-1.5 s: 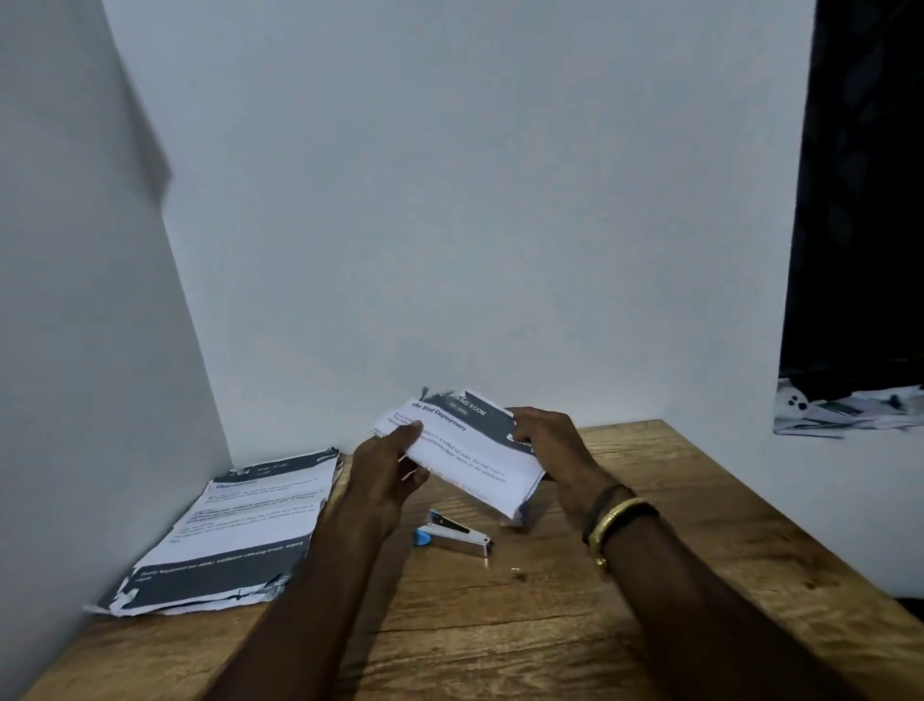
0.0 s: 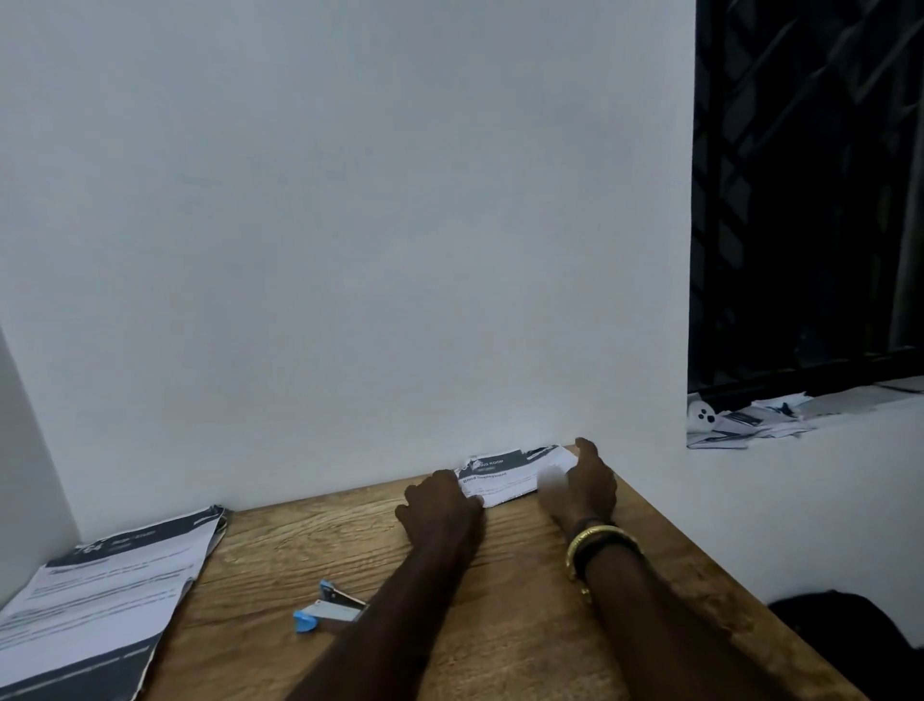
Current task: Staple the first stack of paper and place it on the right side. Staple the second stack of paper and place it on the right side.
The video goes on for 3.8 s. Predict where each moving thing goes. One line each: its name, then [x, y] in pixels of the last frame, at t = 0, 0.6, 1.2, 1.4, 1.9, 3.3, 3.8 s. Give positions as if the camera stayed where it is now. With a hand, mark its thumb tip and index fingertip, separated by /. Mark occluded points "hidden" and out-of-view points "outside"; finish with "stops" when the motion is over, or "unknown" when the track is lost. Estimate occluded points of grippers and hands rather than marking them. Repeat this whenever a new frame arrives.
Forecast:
printed paper stack: [515, 474] [534, 469] stops
printed paper stack: [101, 607] [101, 607] [101, 607] [101, 607] [69, 631] [332, 477] [356, 496]
left hand: [477, 496]/[458, 482] [441, 451]/[444, 455] [218, 511]/[232, 513] [157, 555]/[172, 553] [94, 595]/[107, 564] [223, 516]/[242, 489] [259, 524]/[261, 496]
right hand: [549, 476]/[575, 445] [466, 454]/[480, 433] [232, 528]/[222, 541] [173, 583]/[181, 593] [157, 578]/[177, 572] [381, 493]/[381, 488] [400, 510]/[401, 470]

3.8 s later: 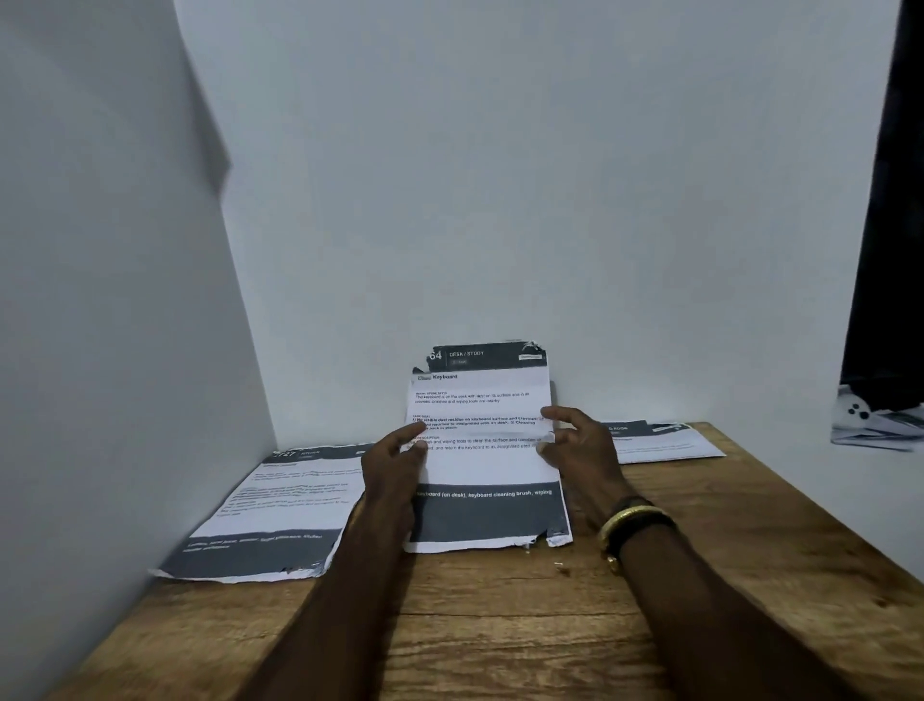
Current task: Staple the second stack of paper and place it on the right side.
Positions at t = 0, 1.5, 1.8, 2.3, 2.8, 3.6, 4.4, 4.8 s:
printed paper stack: [484, 445] [473, 457] [473, 456] [471, 455] [463, 465] [483, 468] [489, 467] [492, 469]
silver and blue stapler: [493, 526] [493, 526] [485, 528] [479, 520] [487, 440] [484, 381] [483, 381] [476, 390]
left hand: [423, 449]/[427, 427] [443, 460]/[436, 430] [440, 461]/[436, 427] [441, 462]/[436, 430] [447, 461]/[443, 431] [454, 460]/[453, 431] stops
right hand: [539, 454]/[540, 420] [514, 458]/[535, 474] [492, 546]/[512, 527] [496, 511]/[489, 494] [495, 424]/[494, 417] [476, 394]/[487, 367] [476, 394]/[482, 373] [469, 399]/[474, 380]

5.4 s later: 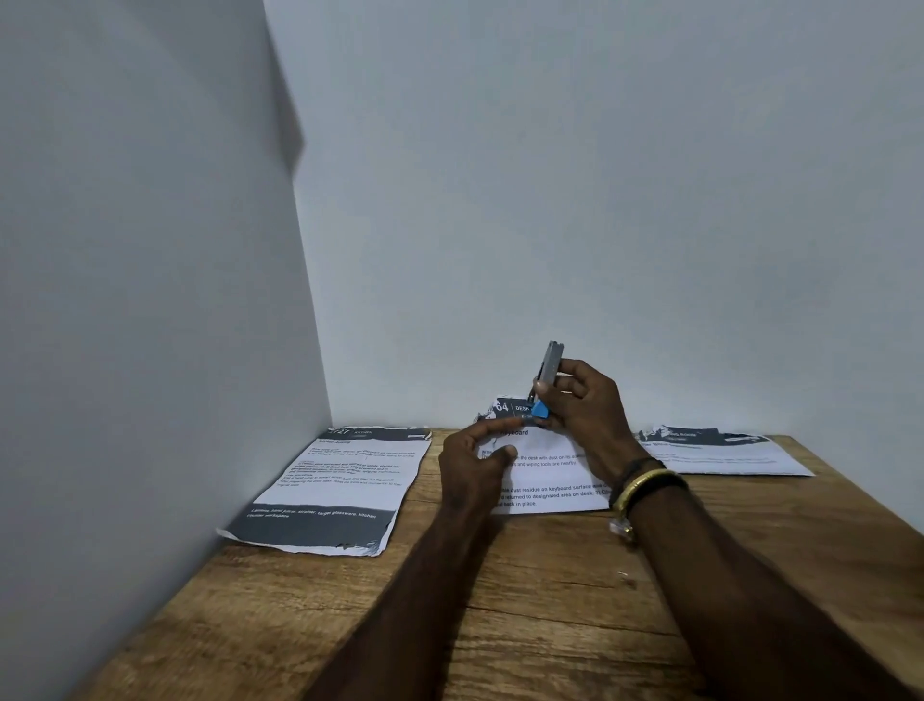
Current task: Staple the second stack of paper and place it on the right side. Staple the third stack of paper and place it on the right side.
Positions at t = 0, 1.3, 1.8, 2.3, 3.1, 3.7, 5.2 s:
printed paper stack: [546, 463] [554, 460] [553, 459] [536, 433] [553, 413] [693, 433] [725, 453]
silver and blue stapler: [546, 379] [546, 373] [554, 366] [550, 522] [553, 532] stops
left hand: [516, 446]/[518, 418] [511, 451]/[521, 425] [512, 448]/[518, 425] [494, 449]/[499, 424] [518, 431]/[516, 407] [673, 467]/[649, 439] [407, 440]/[408, 447]
right hand: [537, 387]/[542, 372] [538, 383]/[540, 364] [546, 373]/[551, 356] [551, 538]/[544, 510] [605, 432]/[612, 405] [737, 451]/[749, 439] [431, 453]/[423, 460]

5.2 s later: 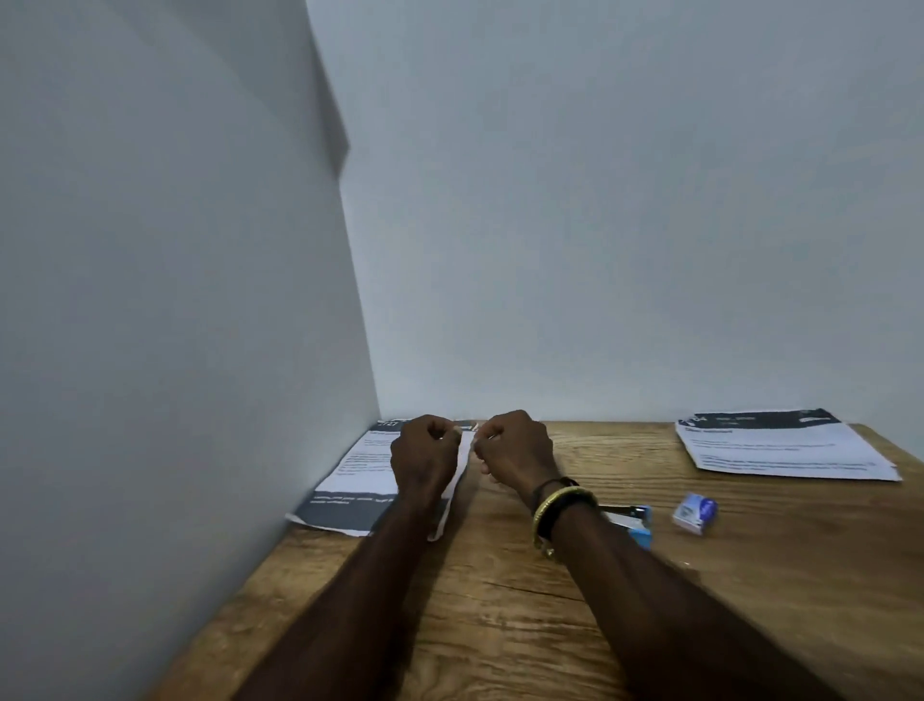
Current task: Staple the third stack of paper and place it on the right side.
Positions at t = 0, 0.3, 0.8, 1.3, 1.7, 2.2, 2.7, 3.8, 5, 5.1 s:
printed paper stack: [372, 478] [392, 478] [422, 473] [516, 443] [614, 465] [651, 487] [647, 396] [604, 453] [623, 484] [627, 486]
silver and blue stapler: [624, 523] [624, 523] [624, 523] [624, 523] [624, 523] [624, 523] [624, 523] [600, 516] [617, 390] [621, 390]
left hand: [456, 430]/[458, 437] [417, 458]/[420, 452] [412, 451]/[418, 441] [466, 430]/[463, 425] [527, 457]/[535, 434] [569, 438]/[572, 435] [557, 352]/[549, 381] [568, 457]/[563, 434] [562, 466]/[575, 435] [563, 466]/[576, 436]
right hand: [481, 443]/[472, 450] [459, 461]/[473, 447] [477, 445]/[484, 446] [585, 425]/[581, 435] [696, 443]/[700, 428] [719, 435]/[711, 436] [730, 370]/[722, 376] [618, 529]/[617, 512] [608, 399]/[611, 396] [610, 400]/[615, 399]

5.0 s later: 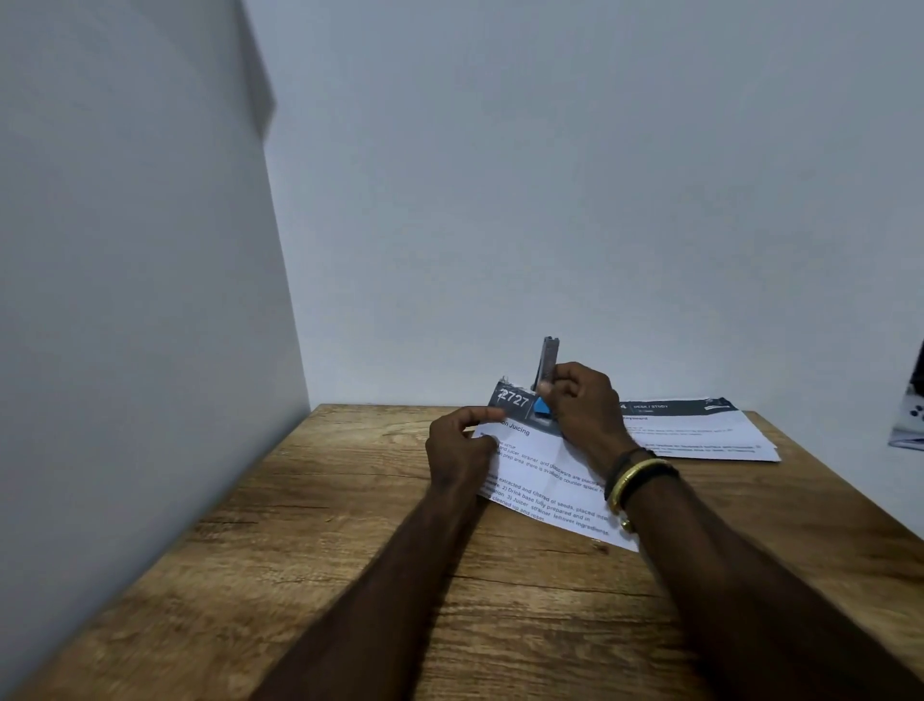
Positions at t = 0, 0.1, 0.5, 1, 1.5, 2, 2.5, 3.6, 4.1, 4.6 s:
printed paper stack: [546, 467] [549, 469] [501, 428] [490, 418] [576, 387] [672, 411] [679, 423] [695, 430] stops
silver and blue stapler: [546, 376] [549, 376] [523, 401] [526, 494] [526, 494] [526, 494] [526, 494] [525, 498] [534, 482] [536, 484]
small blue and white staple box: [612, 493] [612, 493] [612, 493] [612, 493] [612, 493] [612, 493] [612, 493] [605, 504] [586, 477] [580, 474]
left hand: [491, 451]/[504, 420] [491, 450]/[505, 421] [462, 430]/[456, 403] [457, 427]/[435, 406] [547, 415]/[517, 394] [651, 441]/[611, 405] [649, 452]/[621, 433] [566, 515]/[559, 479] [553, 480]/[509, 466] [550, 462]/[506, 450]
right hand: [537, 385]/[540, 382] [539, 386]/[543, 385] [522, 415]/[524, 406] [521, 449]/[534, 447] [607, 400]/[607, 397] [703, 424]/[709, 418] [703, 445]/[714, 444] [594, 506]/[603, 479] [580, 495]/[585, 462] [570, 488]/[575, 456]

